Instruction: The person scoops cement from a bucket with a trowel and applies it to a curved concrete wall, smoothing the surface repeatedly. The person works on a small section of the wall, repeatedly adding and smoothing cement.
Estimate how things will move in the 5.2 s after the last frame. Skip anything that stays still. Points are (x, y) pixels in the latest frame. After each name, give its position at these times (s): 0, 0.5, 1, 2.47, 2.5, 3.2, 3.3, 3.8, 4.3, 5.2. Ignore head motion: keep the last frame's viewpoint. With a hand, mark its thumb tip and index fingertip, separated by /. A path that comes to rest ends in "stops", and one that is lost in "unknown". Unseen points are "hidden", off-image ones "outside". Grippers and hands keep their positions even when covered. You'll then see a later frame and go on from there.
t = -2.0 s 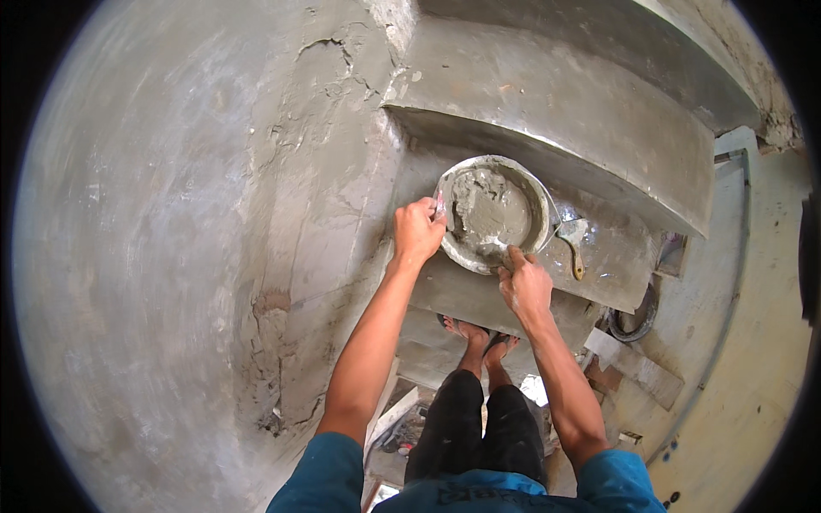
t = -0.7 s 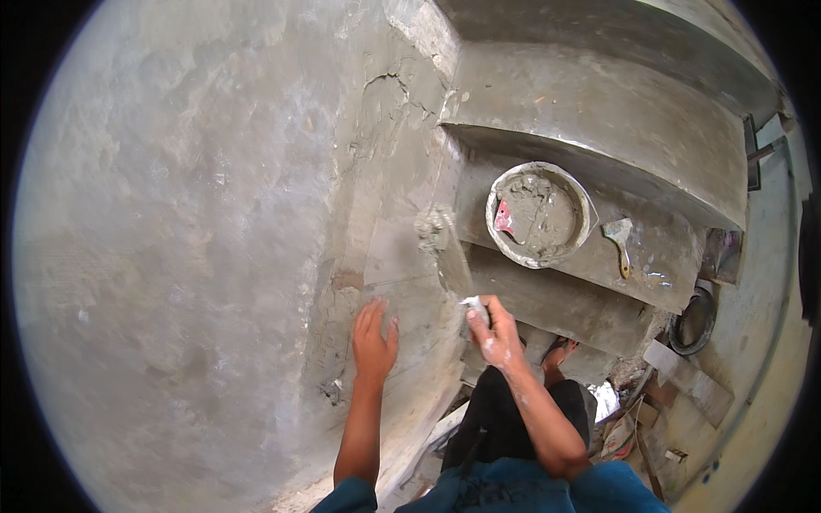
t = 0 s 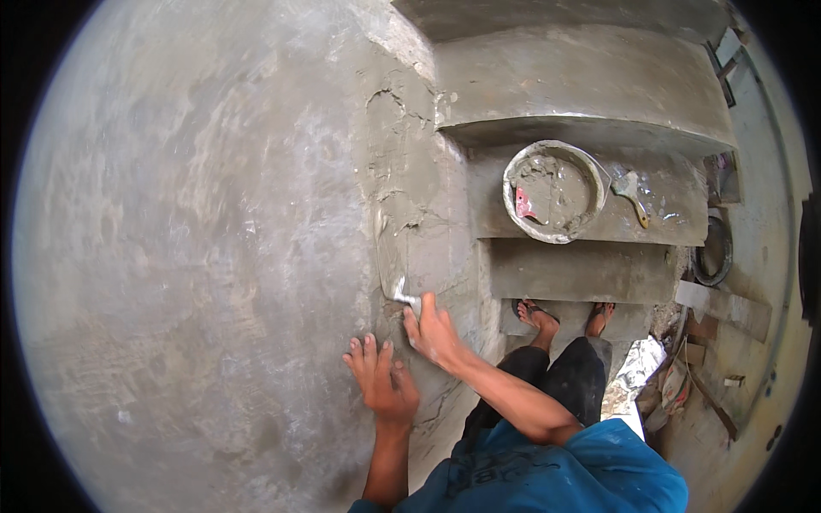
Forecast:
steel trowel with wooden handle: (396, 278) (404, 252) (415, 259) (584, 248) (585, 247) (567, 224) (565, 230) (547, 250) (416, 240) (426, 225)
pink plastic scraper: (527, 204) (527, 204) (527, 204) (527, 204) (527, 204) (549, 202) (541, 198) (549, 191) stops
left hand: (395, 363)/(387, 342) (407, 353)/(399, 332) (400, 350)/(392, 331) (514, 224)/(504, 218) (517, 219)/(508, 215) (545, 223)/(538, 222) (542, 215)/(536, 214) (500, 266)/(488, 251) (417, 341)/(415, 325) (415, 342)/(414, 332)
right hand: (409, 314)/(423, 305) (408, 284)/(426, 281) (427, 299)/(443, 292) (572, 284)/(588, 276) (577, 285)/(593, 277) (558, 266)/(571, 261) (556, 276)/(570, 270) (536, 289)/(546, 276) (433, 265)/(439, 261) (444, 230)/(431, 261)

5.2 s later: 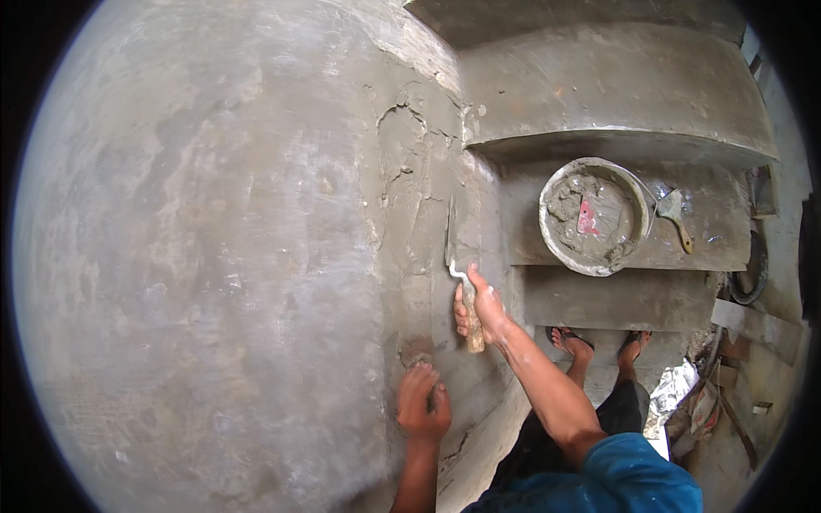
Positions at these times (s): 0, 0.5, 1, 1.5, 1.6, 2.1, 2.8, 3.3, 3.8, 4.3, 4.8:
steel trowel with wooden handle: (453, 256) (404, 267) (447, 272) (409, 246) (417, 234) (448, 266) (452, 289) (459, 287) (593, 286) (677, 239) (685, 260)
pink plastic scraper: (589, 215) (589, 215) (589, 215) (589, 215) (589, 215) (589, 215) (589, 215) (589, 215) (589, 215) (584, 192) (590, 224)
left hand: (436, 385)/(435, 376) (437, 386)/(436, 377) (431, 387)/(430, 381) (432, 389)/(431, 383) (434, 388)/(432, 383) (433, 380)/(431, 372) (439, 373)/(437, 365) (438, 364)/(437, 355) (528, 240)/(517, 228) (592, 226)/(589, 192) (580, 210)/(579, 206)
right hand: (473, 262)/(458, 297) (426, 272)/(434, 304) (473, 285)/(462, 322) (425, 258)/(443, 278) (434, 244)/(445, 274) (468, 275)/(454, 309) (469, 305)/(457, 340) (472, 303)/(464, 336) (578, 335)/(590, 326) (665, 281)/(680, 275) (675, 303)/(686, 293)

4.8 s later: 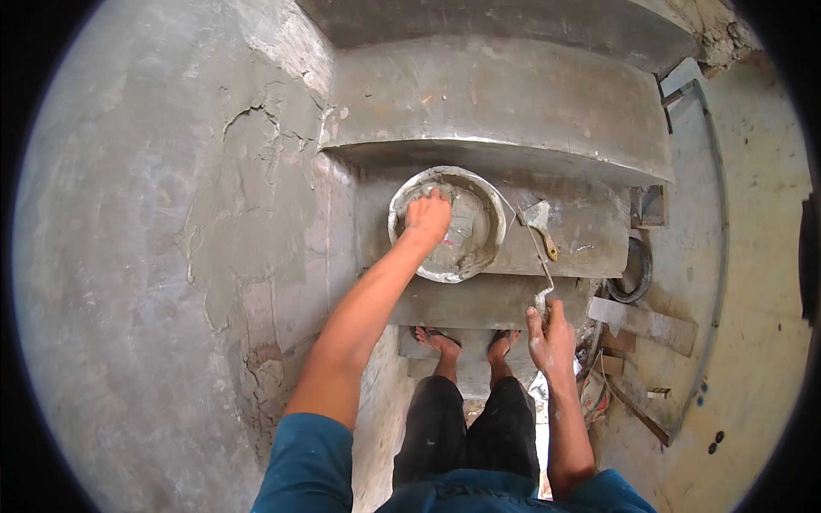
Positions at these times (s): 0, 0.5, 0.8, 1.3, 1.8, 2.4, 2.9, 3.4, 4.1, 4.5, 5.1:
steel trowel with wooden handle: (545, 269) (540, 249) (533, 251) (535, 252) (495, 243) (467, 238) (463, 256) (473, 250) (489, 277) (363, 275) (283, 291)
pink plastic scraper: (443, 231) (429, 205) (428, 204) (427, 210) (402, 251) (392, 254) (418, 225) stops
left hand: (437, 217)/(436, 212) (433, 224)/(433, 219) (439, 223)/(438, 219) (440, 232)/(442, 229) (399, 241)/(393, 235) (389, 237)/(373, 235) (393, 283)/(402, 287) (368, 261)/(372, 256) (402, 255)/(385, 236) (330, 343)/(320, 315) (356, 351)/(339, 322)
right hand: (533, 311)/(547, 301) (541, 303)/(551, 287) (537, 306)/(545, 291) (536, 311)/(544, 294) (529, 286)/(538, 269) (501, 255)/(508, 252) (491, 272)/(492, 258) (504, 280)/(498, 270) (506, 312)/(504, 299) (379, 317)/(384, 302) (311, 338)/(322, 319)

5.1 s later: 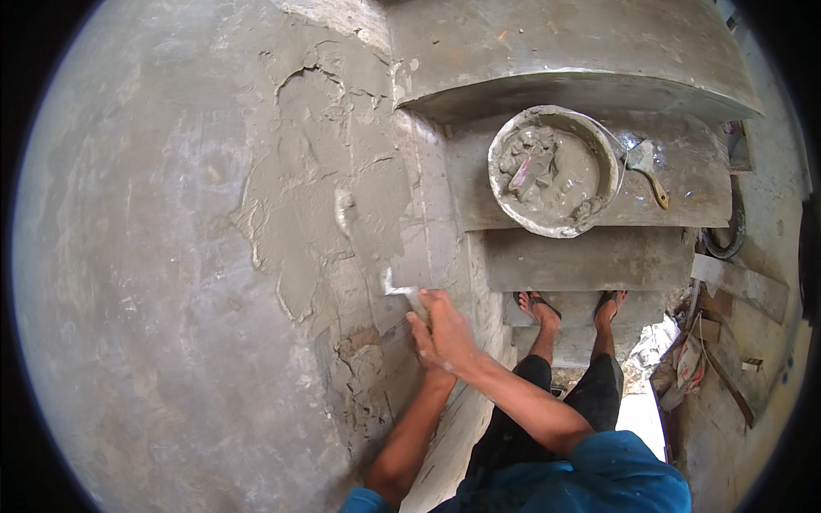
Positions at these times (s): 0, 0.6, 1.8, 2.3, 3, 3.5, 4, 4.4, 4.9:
steel trowel with wooden handle: (377, 265) (356, 232) (422, 245) (433, 239) (428, 262) (394, 306) (446, 283) (430, 235) (434, 211)
left hand: (463, 325)/(442, 294) (466, 323)/(443, 297) (467, 327)/(442, 297) (474, 333)/(448, 304) (498, 376)/(479, 350) (495, 370)/(476, 348) stops
right hand: (413, 315)/(425, 293) (392, 287)/(402, 261) (444, 294)/(457, 274) (438, 277)/(453, 271) (434, 302)/(447, 300) (411, 362)/(432, 343) (458, 311)/(463, 303) (444, 260)/(454, 263) (447, 233)/(460, 247)

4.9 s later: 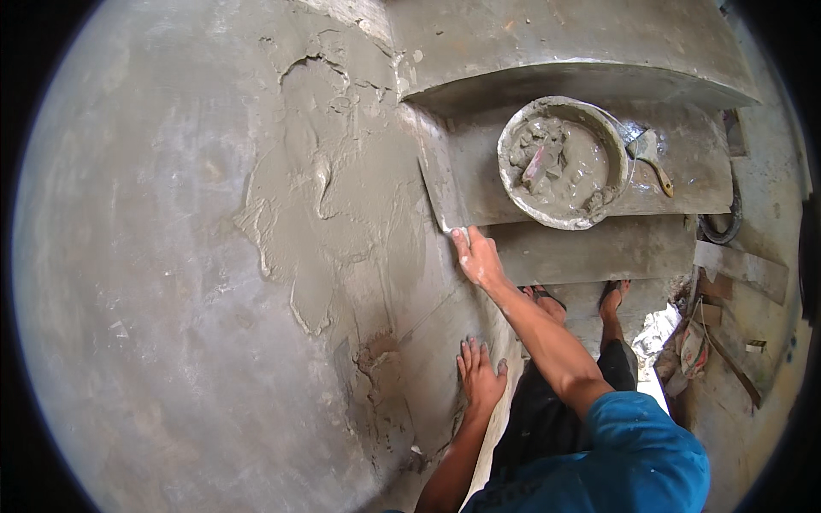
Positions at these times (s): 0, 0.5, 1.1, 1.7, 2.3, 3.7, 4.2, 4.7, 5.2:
steel trowel with wooden handle: (440, 208) (504, 239) (607, 143) (584, 154) (572, 178) (594, 202) (602, 212) (476, 202) (393, 182)
pink plastic scraper: (535, 167) (535, 167) (538, 163) (505, 152) (511, 161) stops
right hand: (455, 230)/(468, 244) (525, 285)/(535, 286) (643, 174)/(645, 168) (628, 165)/(632, 150) (605, 195)/(616, 184) (603, 245)/(606, 236) (607, 260)/(612, 250) (488, 254)/(506, 242) (418, 241)/(431, 219)

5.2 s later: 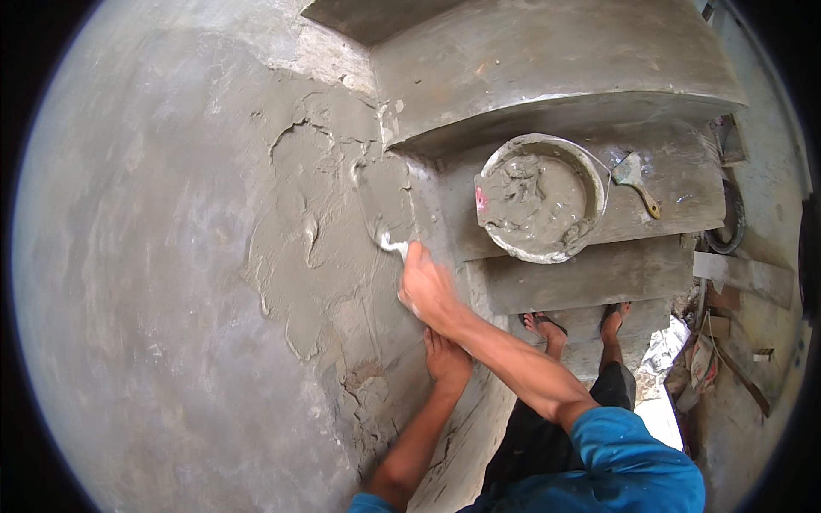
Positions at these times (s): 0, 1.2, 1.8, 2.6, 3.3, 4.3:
steel trowel with wooden handle: (382, 226) (420, 203) (410, 203) (373, 187) (352, 302) (430, 242)
left hand: (470, 347)/(447, 320) (471, 349)/(441, 319) (470, 348)/(441, 319) (476, 344)/(446, 319) (477, 344)/(447, 318) (481, 362)/(460, 337)
right hand: (406, 278)/(417, 258) (441, 241)/(450, 231) (423, 246)/(434, 237) (395, 233)/(409, 216) (388, 337)/(395, 319) (448, 279)/(458, 269)

